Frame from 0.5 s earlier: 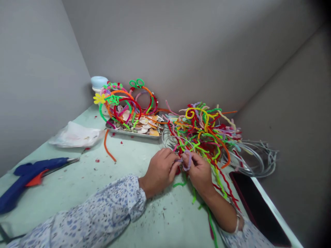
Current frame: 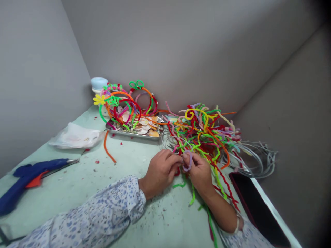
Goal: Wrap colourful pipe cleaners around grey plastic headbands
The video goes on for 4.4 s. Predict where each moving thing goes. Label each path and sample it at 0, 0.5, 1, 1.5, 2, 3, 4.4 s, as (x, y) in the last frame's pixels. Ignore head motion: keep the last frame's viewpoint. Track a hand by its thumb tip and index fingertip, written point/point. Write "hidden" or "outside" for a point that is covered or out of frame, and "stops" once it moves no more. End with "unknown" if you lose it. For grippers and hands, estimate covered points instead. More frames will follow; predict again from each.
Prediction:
lilac pipe cleaner: (189, 161) (190, 161) (187, 160) (180, 156) (194, 150) (191, 141) hidden
grey plastic headband: hidden hidden hidden hidden hidden (177, 141) (191, 142)
left hand: (178, 164)/(182, 163) (177, 164)/(184, 163) (177, 162)/(183, 158) (174, 157)/(176, 157) (174, 157)/(177, 157) (170, 145)/(172, 144) (180, 147)/(178, 152)
right hand: (184, 155)/(183, 162) (185, 155)/(183, 161) (192, 154)/(183, 154) (182, 169)/(185, 155) (204, 150)/(194, 153) (189, 183)/(178, 172) (190, 147)/(183, 146)

